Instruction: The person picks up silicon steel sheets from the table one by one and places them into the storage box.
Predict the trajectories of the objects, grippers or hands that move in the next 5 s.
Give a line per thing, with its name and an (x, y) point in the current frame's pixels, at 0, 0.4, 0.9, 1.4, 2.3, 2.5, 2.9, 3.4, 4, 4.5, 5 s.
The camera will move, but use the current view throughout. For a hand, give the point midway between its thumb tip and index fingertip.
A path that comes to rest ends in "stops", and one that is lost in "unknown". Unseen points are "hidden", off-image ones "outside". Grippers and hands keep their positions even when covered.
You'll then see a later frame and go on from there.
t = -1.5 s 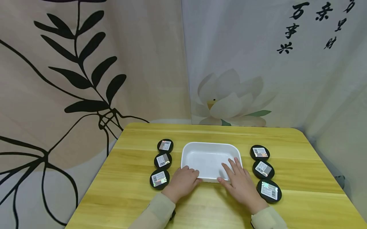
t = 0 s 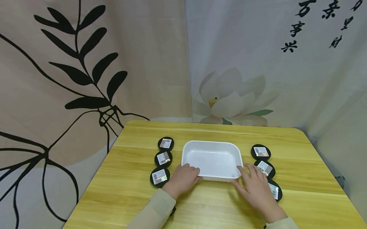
black round steel sheet with barcode label: (271, 190) (271, 190) (271, 190) (271, 190) (270, 190) (269, 190) (269, 189) (269, 188) (269, 185) (266, 179) (261, 173)
right hand: (230, 173) (236, 172) (247, 174) (254, 180) (254, 180) (254, 180) (253, 180) (254, 180) (254, 179) (252, 174) (248, 167)

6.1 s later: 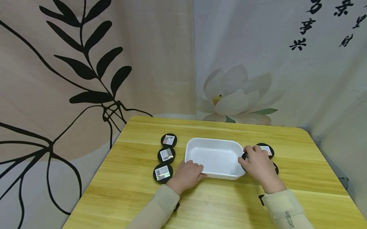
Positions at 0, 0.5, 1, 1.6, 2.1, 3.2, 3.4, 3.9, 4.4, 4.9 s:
black round steel sheet with barcode label: (253, 160) (245, 159) (238, 157) (228, 156) (219, 156) (210, 154) (208, 154) (204, 153) (199, 155) (199, 156)
right hand: (238, 155) (231, 154) (224, 154) (215, 153) (206, 154) (197, 153) (195, 153) (191, 153) (188, 156) (188, 156)

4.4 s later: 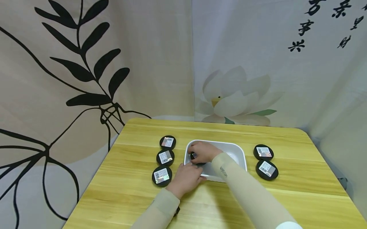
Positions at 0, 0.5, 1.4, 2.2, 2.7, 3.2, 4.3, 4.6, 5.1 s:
right hand: (187, 158) (187, 158) (194, 159) (208, 147) (213, 152) (222, 155) (241, 165) (242, 166) (247, 167)

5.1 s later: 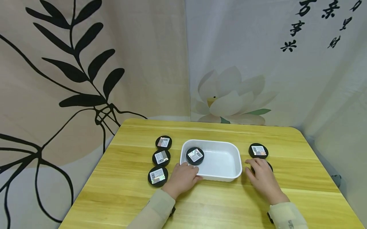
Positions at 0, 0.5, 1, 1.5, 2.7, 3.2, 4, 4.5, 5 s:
black round steel sheet with barcode label: (263, 168) (262, 168) (262, 167) (261, 168) (261, 167) (261, 167) (254, 167) (257, 164) (255, 161)
right hand: (242, 165) (248, 164) (252, 164) (251, 166) (251, 164) (251, 165) (246, 165) (249, 161) (247, 158)

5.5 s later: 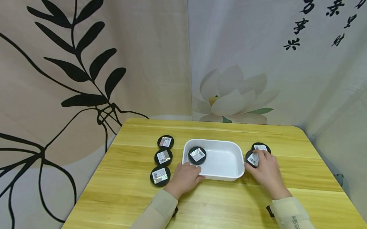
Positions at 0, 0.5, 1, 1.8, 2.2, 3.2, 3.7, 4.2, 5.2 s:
black round steel sheet with barcode label: (255, 159) (248, 158) (244, 156) (241, 154) (239, 154) (229, 149) (226, 146) (222, 146) (214, 147)
right hand: (246, 158) (240, 157) (237, 155) (233, 154) (231, 153) (221, 149) (218, 147) (213, 147) (206, 150)

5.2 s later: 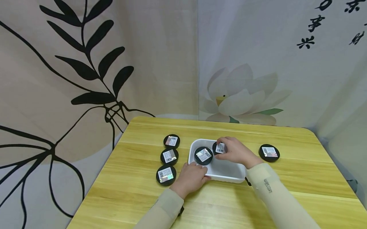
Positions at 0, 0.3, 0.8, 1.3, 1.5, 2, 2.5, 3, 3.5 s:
black round steel sheet with barcode label: (221, 148) (219, 147) (214, 149) (209, 149) (208, 149) (206, 150) (205, 151) (202, 153) (203, 154)
right hand: (212, 150) (210, 150) (205, 151) (201, 152) (200, 152) (197, 154) (196, 153) (194, 155) (193, 156)

